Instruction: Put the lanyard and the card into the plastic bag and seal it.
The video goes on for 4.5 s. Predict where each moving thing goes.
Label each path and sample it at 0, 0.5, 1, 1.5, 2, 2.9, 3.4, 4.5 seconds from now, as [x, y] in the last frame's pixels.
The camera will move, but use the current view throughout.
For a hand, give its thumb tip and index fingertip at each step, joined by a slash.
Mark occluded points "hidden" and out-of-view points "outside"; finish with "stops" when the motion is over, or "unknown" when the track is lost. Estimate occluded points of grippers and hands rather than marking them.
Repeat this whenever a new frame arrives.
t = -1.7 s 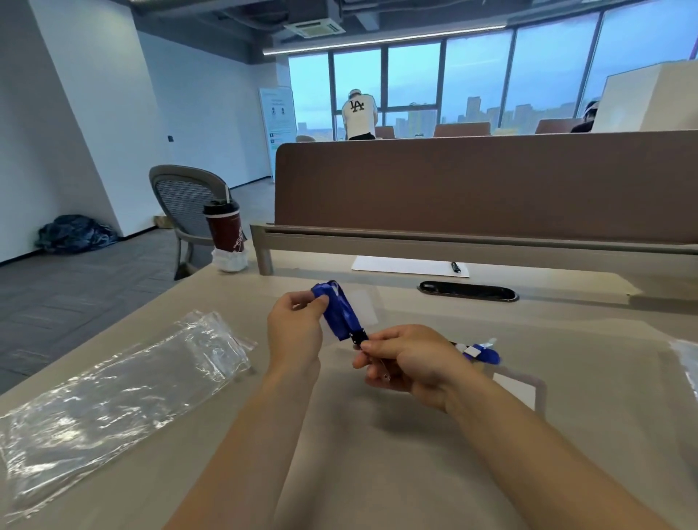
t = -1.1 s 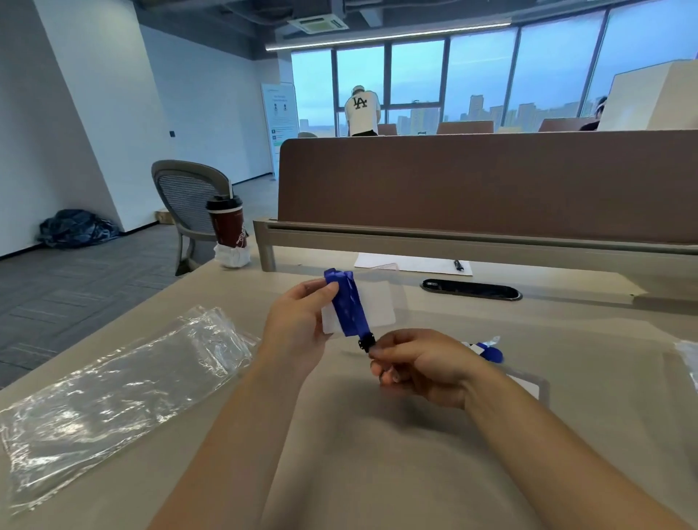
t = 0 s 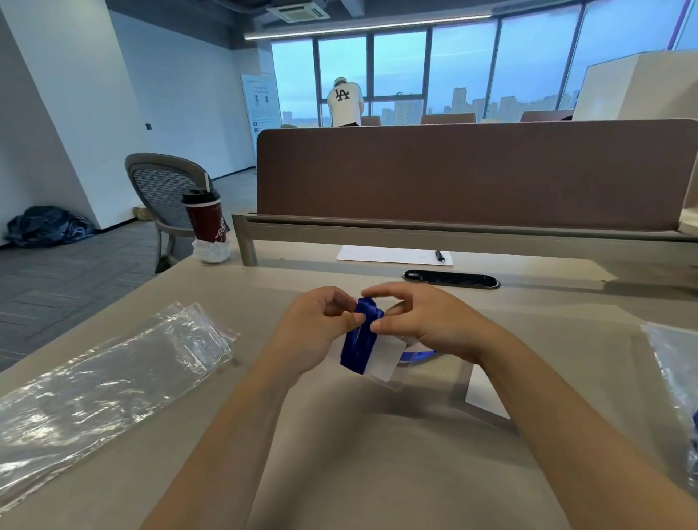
blue lanyard: [360, 337] [362, 336] [352, 338] [243, 355] [247, 324] [295, 323] [316, 346] [280, 353]
white card in clear holder: [382, 356] [383, 351] [375, 354] [271, 368] [264, 341] [313, 346] [334, 370] [289, 376]
clear zip plastic bag: [109, 391] [109, 391] [109, 391] [109, 391] [109, 391] [137, 400] [163, 421] [182, 417]
left hand: [357, 312]/[358, 303] [358, 306]/[359, 298] [349, 305]/[344, 301] [240, 322]/[228, 326] [216, 361]/[199, 339] [220, 401]/[216, 404] [273, 387]/[245, 396] [242, 381]/[245, 378]
right hand: [369, 321]/[359, 289] [371, 317]/[366, 311] [361, 319]/[355, 315] [251, 332]/[248, 330] [251, 312]/[252, 309] [300, 311]/[306, 310] [322, 332]/[331, 334] [300, 344]/[306, 357]

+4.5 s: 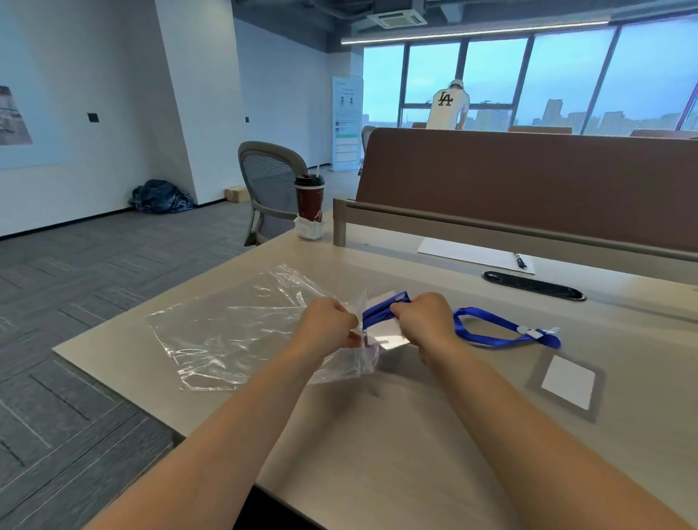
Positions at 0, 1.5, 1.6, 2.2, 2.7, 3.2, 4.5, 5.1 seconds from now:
blue lanyard: [383, 310] [387, 316] [385, 316] [382, 305] [371, 329] [352, 349] [376, 341] [362, 338]
white card in clear holder: [387, 330] [379, 343] [377, 344] [375, 340] [373, 349] [364, 354] [378, 343] [353, 339]
clear zip plastic bag: [294, 348] [308, 322] [308, 322] [311, 323] [316, 325] [314, 327] [381, 324] [383, 313]
left hand: [350, 326]/[352, 325] [369, 298]/[370, 302] [368, 299]/[370, 303] [375, 292]/[373, 296] [379, 297]/[377, 300] [381, 319]/[375, 303] [370, 310]/[361, 308] [331, 262]/[342, 273]
right hand: [399, 307]/[405, 316] [379, 319]/[382, 321] [378, 318]/[378, 321] [381, 305]/[388, 302] [386, 312]/[381, 304] [403, 308]/[397, 303] [424, 289]/[426, 288] [418, 286]/[427, 287]

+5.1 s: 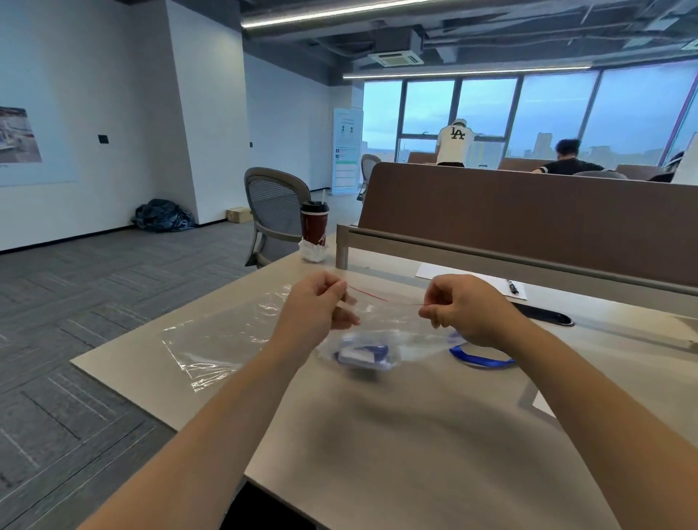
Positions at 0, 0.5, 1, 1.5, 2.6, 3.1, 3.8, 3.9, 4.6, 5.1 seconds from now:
clear zip plastic bag: [384, 333] [388, 342] [394, 350] [397, 354] [396, 355] [396, 354] [396, 352] [396, 351] [399, 358] [391, 351]
left hand: [339, 285]/[349, 295] [348, 305]/[350, 305] [351, 313]/[353, 318] [348, 305]/[353, 312] [349, 308]/[355, 313] [343, 302]/[351, 309] [361, 308]/[359, 310] [354, 306]/[359, 314] [360, 311]/[366, 319] [344, 304]/[351, 313]
right hand: [417, 309]/[425, 310] [407, 317]/[406, 303] [369, 303]/[368, 311] [363, 313]/[364, 316] [360, 309]/[359, 310] [361, 313]/[364, 304] [378, 315]/[380, 314] [378, 316]/[382, 315] [373, 317]/[373, 320] [392, 314]/[391, 322]

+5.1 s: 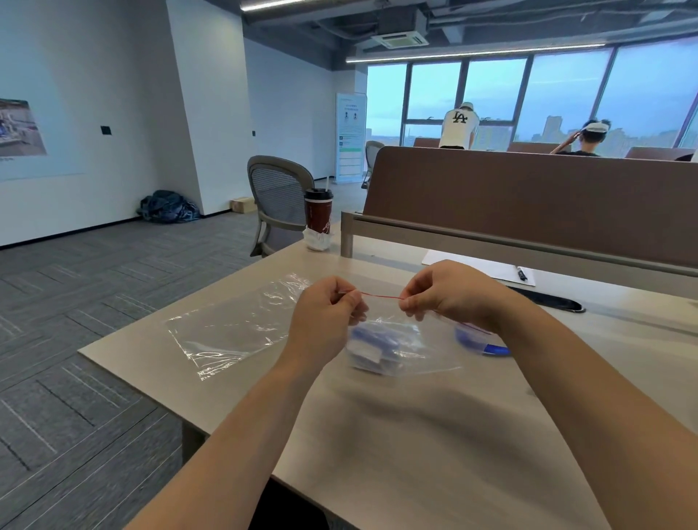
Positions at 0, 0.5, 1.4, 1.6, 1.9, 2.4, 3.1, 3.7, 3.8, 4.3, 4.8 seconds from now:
blue lanyard: [375, 348] [384, 349] [396, 361] [398, 364] [398, 365] [398, 354] [578, 366] outside outside outside outside
white card in clear holder: [365, 350] [370, 353] hidden hidden hidden [401, 360] [574, 339] outside outside outside outside
clear zip plastic bag: [398, 338] [393, 342] [408, 342] [409, 341] [409, 340] [410, 327] [568, 291] outside outside outside outside
left hand: [350, 291]/[357, 299] [395, 301]/[393, 300] [436, 313]/[429, 305] [430, 306]/[436, 311] [429, 303]/[439, 310] [425, 290]/[417, 281] [518, 173]/[531, 188] outside outside outside outside
right hand: [399, 300]/[398, 308] [398, 308]/[399, 311] [455, 317]/[455, 322] [466, 312]/[465, 319] [476, 306]/[471, 310] [499, 273]/[490, 278] outside outside outside outside outside

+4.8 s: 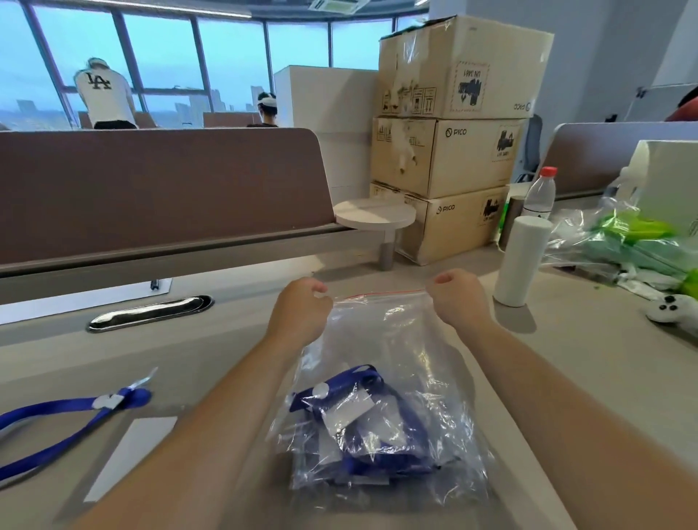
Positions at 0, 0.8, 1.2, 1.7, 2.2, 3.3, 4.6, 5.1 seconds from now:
clear zip plastic bag: [376, 388] [387, 360] stops
blue lanyard: [63, 426] [63, 426] [63, 426] [63, 426] [63, 426] [79, 419] outside outside
white card in clear holder: [129, 455] [129, 455] [129, 455] [133, 464] [82, 473] outside outside outside
left hand: [327, 297]/[327, 286] [135, 368]/[148, 371] [26, 438]/[45, 437] [59, 460]/[81, 456] [22, 467]/[30, 443] outside outside outside
right hand: [436, 289]/[435, 286] [209, 327]/[205, 325] [104, 431]/[135, 408] [105, 462]/[149, 430] [95, 417]/[108, 409] [102, 420]/[98, 415] outside outside

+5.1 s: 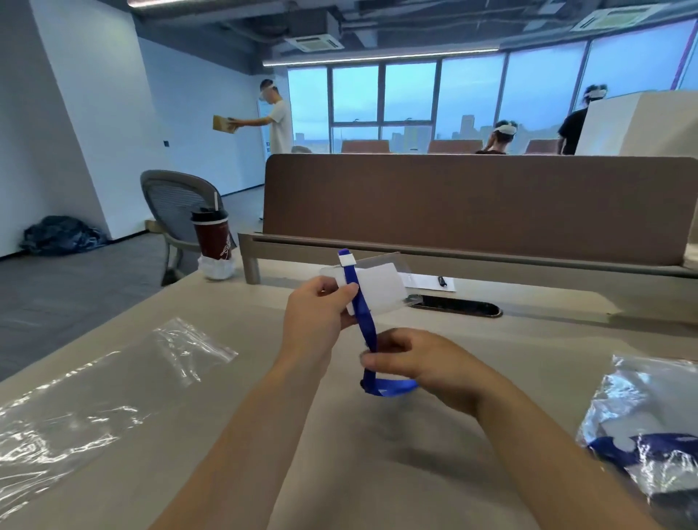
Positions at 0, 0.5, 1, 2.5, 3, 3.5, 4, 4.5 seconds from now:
blue lanyard: [365, 326] [373, 332] [399, 337] [374, 362] [303, 381] [143, 378] [183, 352] [270, 377]
white card in clear holder: [373, 288] [399, 343] [386, 359] [392, 370] [342, 374] [207, 385] [236, 370] [324, 386]
clear zip plastic bag: [104, 404] [104, 404] [104, 404] [104, 404] [104, 404] [104, 404] [143, 394] [221, 393]
left hand: [353, 286]/[352, 286] [369, 322]/[377, 319] [355, 340]/[349, 348] [368, 350]/[368, 331] [317, 347]/[305, 332] [169, 350]/[166, 345] [175, 389]/[176, 394] [227, 417]/[237, 414]
right hand: [355, 355]/[363, 352] [420, 358]/[405, 344] [411, 315]/[409, 310] [394, 324]/[392, 308] [321, 331]/[329, 303] [188, 342]/[194, 337] [229, 327]/[234, 324] [321, 342]/[332, 340]

